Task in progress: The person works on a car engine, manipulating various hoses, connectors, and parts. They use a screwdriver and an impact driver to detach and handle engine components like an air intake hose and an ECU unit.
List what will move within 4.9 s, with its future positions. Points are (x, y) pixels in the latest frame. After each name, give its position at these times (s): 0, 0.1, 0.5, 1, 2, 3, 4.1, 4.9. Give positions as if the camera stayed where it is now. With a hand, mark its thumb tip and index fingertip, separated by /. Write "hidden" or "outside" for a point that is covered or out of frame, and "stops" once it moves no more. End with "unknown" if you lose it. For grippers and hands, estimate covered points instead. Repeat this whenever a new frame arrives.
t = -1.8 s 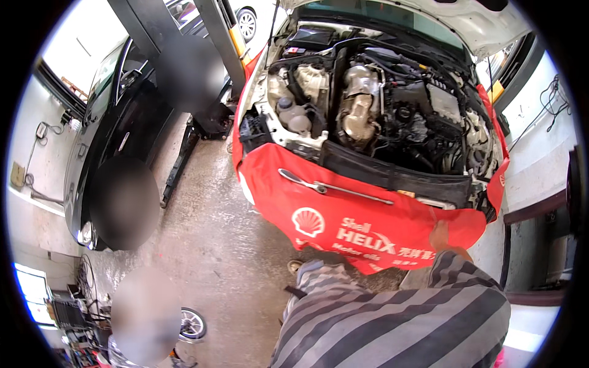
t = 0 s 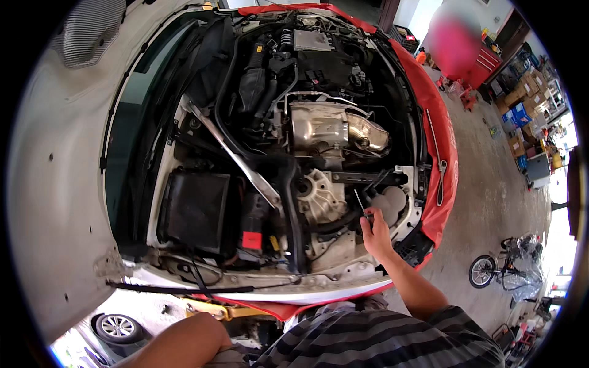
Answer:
small black-handled screwdriver: (364, 210) (336, 198) (254, 115) hidden hidden hidden (253, 143) (322, 163)
right hand: (360, 217)/(363, 212) (332, 200)/(335, 195) (266, 115)/(266, 113) (264, 117)/(256, 114) (258, 111)/(250, 108) (250, 121)/(246, 119) (254, 149)/(259, 151) (323, 170)/(324, 168)

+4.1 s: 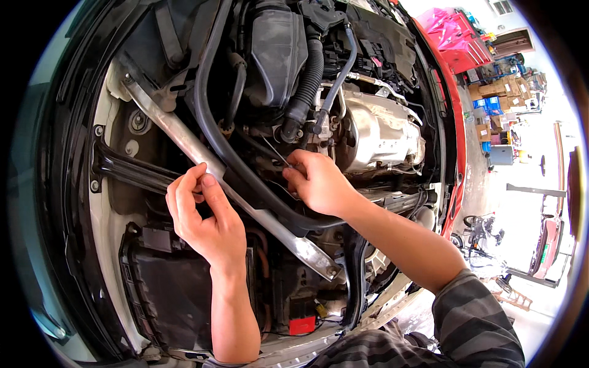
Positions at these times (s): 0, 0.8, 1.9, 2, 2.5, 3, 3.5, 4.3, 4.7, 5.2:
small black-handled screwdriver: (280, 156) (406, 211) (355, 269) (354, 271) (406, 286) (432, 293) hidden hidden hidden hidden
left hand: (203, 175)/(201, 167) (288, 124)/(266, 95) (283, 30)/(234, 14) (282, 34)/(238, 16) (367, 276)/(354, 261) (418, 284)/(412, 275) (442, 259)/(443, 254) (509, 323)/(508, 325) (516, 313)/(517, 313) (489, 326)/(486, 327)
right hand: (286, 171)/(291, 171) (408, 222)/(408, 217) (358, 271)/(361, 269) (357, 273)/(361, 271) (336, 257)/(333, 251) (430, 302)/(426, 298) (454, 297)/(452, 295) (440, 318)/(438, 318) (472, 314)/(471, 314) (475, 326)/(475, 325)

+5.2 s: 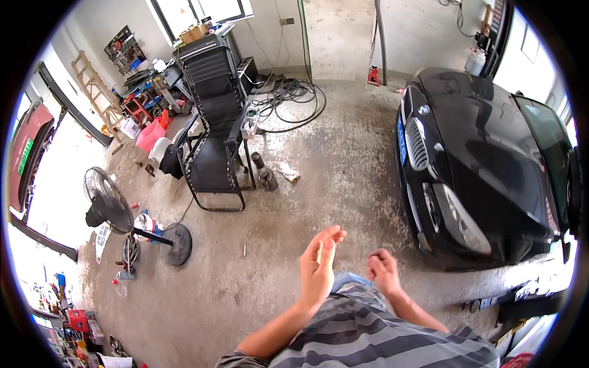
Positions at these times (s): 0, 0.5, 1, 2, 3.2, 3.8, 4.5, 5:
small black-handled screwdriver: hidden (297, 125) (372, 121) hidden hidden hidden (222, 33) (219, 40)
left hand: (333, 244)/(338, 230) (285, 111)/(295, 114) (274, 61)/(280, 65) (216, 79)/(221, 80) (206, 81)/(205, 83) (223, 66)/(227, 67) (214, 78)/(210, 78) (222, 69)/(225, 69)
right hand: (372, 257)/(368, 258) (298, 127)/(298, 131) (369, 124)/(369, 127) (225, 33)/(226, 35) (229, 29)/(231, 32) (221, 36)/(223, 37) (221, 35)/(224, 36) (219, 39)/(221, 41)

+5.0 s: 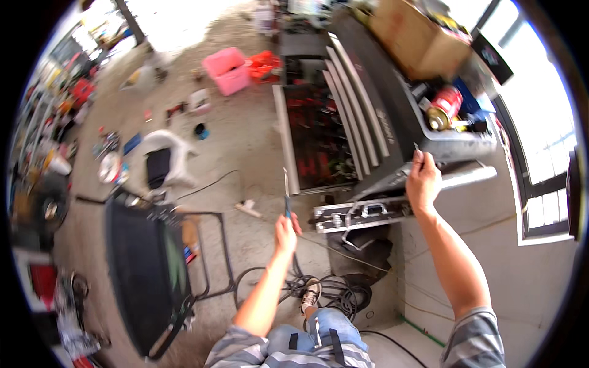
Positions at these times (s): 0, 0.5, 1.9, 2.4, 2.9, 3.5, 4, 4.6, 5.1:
pry tool with black and blue handle: (287, 198) outside hidden hidden outside outside hidden hidden hidden
left hand: (282, 217)/(290, 219) outside unknown
right hand: (416, 151)/(415, 161) (251, 338)/(250, 331) (103, 360)/(105, 357) (98, 352)/(99, 348) outside outside unknown

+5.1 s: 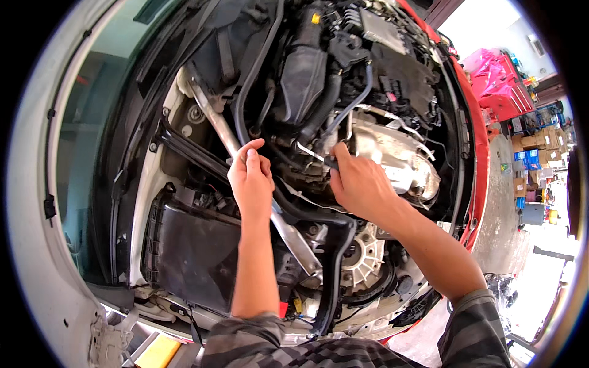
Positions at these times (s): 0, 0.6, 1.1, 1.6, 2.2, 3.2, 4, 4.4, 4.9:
thin pick with light blue handle: (275, 206) (279, 223) (281, 226) hidden hidden hidden (318, 215) stops
pry tool with black and blue handle: (322, 159) (306, 144) (299, 144) hidden hidden (293, 157) (315, 186) (326, 183) (315, 191)
left hand: (250, 151)/(260, 143) (256, 181)/(265, 174) (258, 182)/(266, 174) (262, 184)/(270, 176) (272, 182)/(276, 175) (286, 162)/(285, 156) (307, 163)/(308, 162) (313, 165)/(315, 163) (306, 168)/(307, 166)
right hand: (337, 174)/(340, 160) (321, 167)/(314, 153) (315, 165)/(312, 153) (305, 152)/(305, 143) (309, 150)/(307, 141) (303, 177)/(308, 170) (302, 37)/(317, 33) (306, 39)/(325, 33) (296, 36)/(311, 30)

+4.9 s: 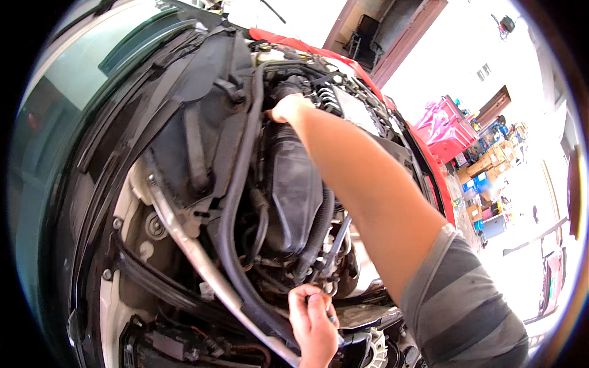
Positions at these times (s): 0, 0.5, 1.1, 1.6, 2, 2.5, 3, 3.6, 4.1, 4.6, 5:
pry tool with black and blue handle: (329, 317) (322, 317) (321, 319) (319, 321) (318, 326) (320, 320) (316, 300) hidden hidden hidden hidden
right hand: (269, 118)/(284, 110) (265, 110)/(283, 103) (299, 104)/(301, 97) (272, 113)/(272, 103) (255, 116)/(265, 111) (366, 161)/(353, 145) (376, 330)/(372, 307) (323, 297)/(316, 271) (324, 301)/(318, 276) (322, 293)/(320, 277) (307, 295)/(305, 284)

